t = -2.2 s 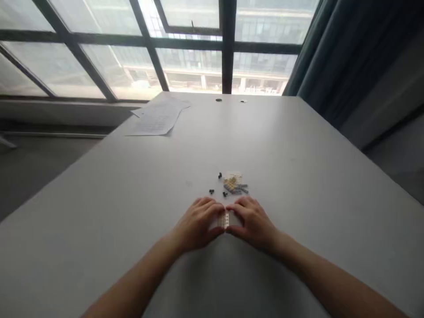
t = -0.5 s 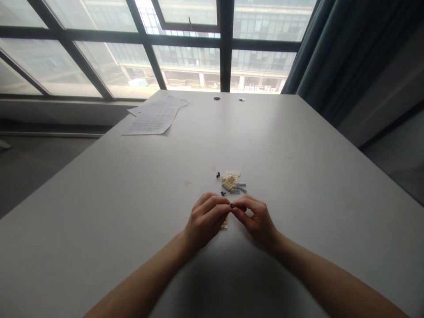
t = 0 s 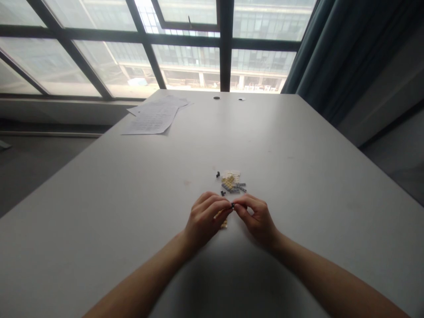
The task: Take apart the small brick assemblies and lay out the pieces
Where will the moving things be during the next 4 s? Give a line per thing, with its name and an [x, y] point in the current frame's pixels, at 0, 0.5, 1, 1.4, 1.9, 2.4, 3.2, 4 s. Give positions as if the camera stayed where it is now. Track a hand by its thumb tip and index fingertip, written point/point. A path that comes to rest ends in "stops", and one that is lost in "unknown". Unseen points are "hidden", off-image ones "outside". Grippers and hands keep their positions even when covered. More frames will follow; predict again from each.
left hand: [230, 210]/[231, 209] [229, 211]/[234, 207] [230, 212]/[233, 212] [227, 209]/[232, 207] [228, 210]/[235, 206] [229, 209]/[229, 206] [229, 212]/[231, 212] [218, 198]/[219, 200]
right hand: [236, 206]/[232, 207] [234, 211]/[228, 211] [235, 207]/[232, 213] [234, 208]/[233, 212] [233, 209]/[233, 210] [235, 207]/[234, 209] [236, 210]/[234, 212] [236, 214]/[232, 216]

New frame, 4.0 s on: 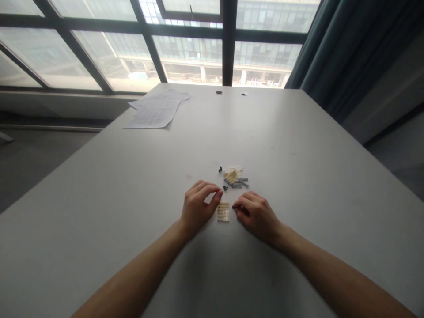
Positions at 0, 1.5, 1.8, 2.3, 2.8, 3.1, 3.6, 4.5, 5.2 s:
small dark gray brick assembly: [225, 187] [236, 198] [237, 200] [237, 200] [236, 201] [236, 201] [237, 201] [234, 203] [234, 207]
left hand: [220, 193]/[221, 194] [231, 200]/[235, 199] [233, 203]/[238, 196] [234, 205]/[235, 202] [233, 203]/[232, 203] [233, 203]/[234, 203] [234, 206]/[235, 205] [232, 203]/[235, 203] [225, 207]/[234, 207]
right hand: [238, 209]/[234, 211] [238, 203]/[237, 205] [241, 202]/[236, 203] [242, 202]/[234, 198] [236, 206]/[236, 203] [236, 207]/[236, 203] [240, 204]/[236, 203] [239, 208]/[237, 209] [238, 212]/[237, 216]

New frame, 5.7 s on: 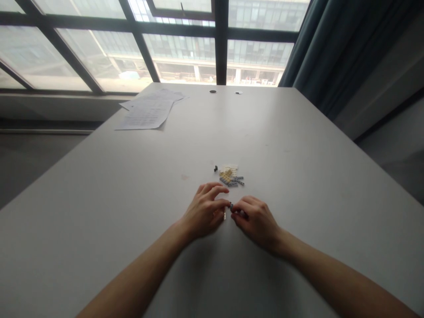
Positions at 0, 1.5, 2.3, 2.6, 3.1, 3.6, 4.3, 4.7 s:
small black brick assembly: [215, 168] [215, 168] [223, 177] [233, 191] [235, 192] [239, 201] [239, 205] [238, 205]
left hand: [221, 208]/[230, 207] [215, 189]/[219, 181] [222, 178]/[219, 176] [234, 194]/[237, 189] [236, 197]/[234, 192] [231, 194]/[230, 195] [217, 184]/[216, 183] [225, 184]/[221, 176]
right hand: [235, 214]/[233, 215] [240, 200]/[239, 200] [241, 199]/[239, 197] [241, 204]/[238, 196] [242, 204]/[239, 196] [240, 205]/[239, 200] [241, 208]/[238, 203] [240, 207]/[238, 198]

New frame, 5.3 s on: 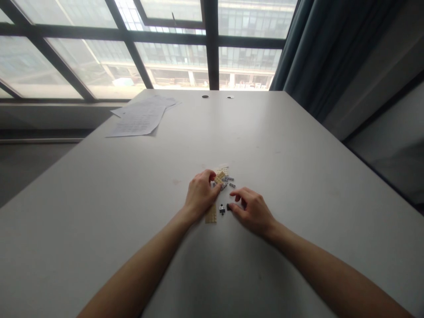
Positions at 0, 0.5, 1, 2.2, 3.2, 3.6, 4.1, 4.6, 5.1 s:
narrow tan brick: [218, 180] [216, 182] [229, 188] [238, 195] [239, 194] [237, 197] [217, 234] [209, 235] [209, 235]
left hand: [220, 184]/[217, 179] [218, 185]/[216, 180] [230, 191]/[228, 184] [236, 202]/[237, 193] [235, 201]/[238, 198] [234, 205]/[237, 200] [212, 242]/[217, 238] [205, 241]/[208, 240] [205, 244]/[208, 239]
right hand: [232, 204]/[230, 197] [232, 203]/[230, 197] [236, 195]/[235, 192] [242, 193]/[237, 191] [242, 194]/[237, 188] [240, 196]/[237, 187] [240, 197]/[236, 191] stops

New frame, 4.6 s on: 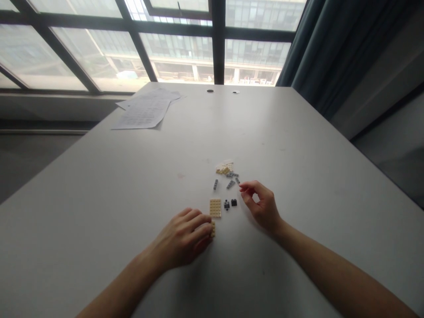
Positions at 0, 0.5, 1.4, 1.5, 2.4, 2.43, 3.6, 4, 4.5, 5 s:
long gray brick: [215, 185] [215, 185] [215, 185] [215, 185] [215, 182] [215, 182] [218, 214] [219, 214] [221, 215] [218, 231]
left hand: [209, 235]/[212, 235] [209, 238]/[211, 233] [200, 220]/[202, 219] [201, 219]/[203, 220] [199, 218]/[201, 220] [199, 218]/[201, 218] [212, 217]/[217, 211] [216, 222]/[220, 219] [218, 222]/[220, 224] [212, 246]/[208, 227]
right hand: [245, 193]/[240, 188] [245, 192]/[241, 189] [225, 173]/[226, 171] [226, 172]/[227, 171] [213, 188]/[215, 181] [212, 188]/[214, 180] [227, 209]/[221, 228] [220, 225]/[221, 207] [222, 223]/[221, 208] [224, 241]/[216, 228]

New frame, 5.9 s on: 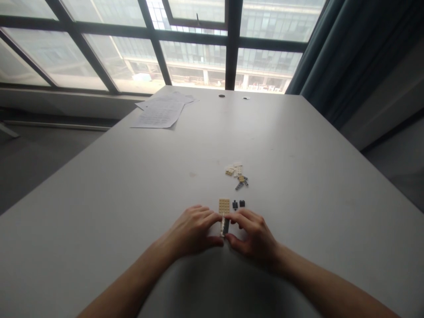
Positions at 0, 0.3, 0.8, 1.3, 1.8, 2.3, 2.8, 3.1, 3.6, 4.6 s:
long gray brick: [227, 226] [226, 224] [225, 225] [217, 229] [219, 229] stops
left hand: [223, 241]/[223, 223] [225, 233]/[223, 220] [224, 231]/[225, 220] [211, 237]/[217, 226] [218, 240]/[218, 223] [221, 239]/[221, 224] [212, 226]/[212, 223] [217, 230]/[215, 229] [223, 247]/[218, 229] [221, 238]/[220, 226]
right hand: [231, 235]/[223, 220] [228, 236]/[224, 218] [228, 233]/[223, 215] [225, 239]/[222, 225] [226, 238]/[221, 224] [222, 239]/[223, 227] [229, 234]/[217, 230] [229, 236]/[222, 232] [225, 242]/[219, 225] [228, 235]/[229, 242]

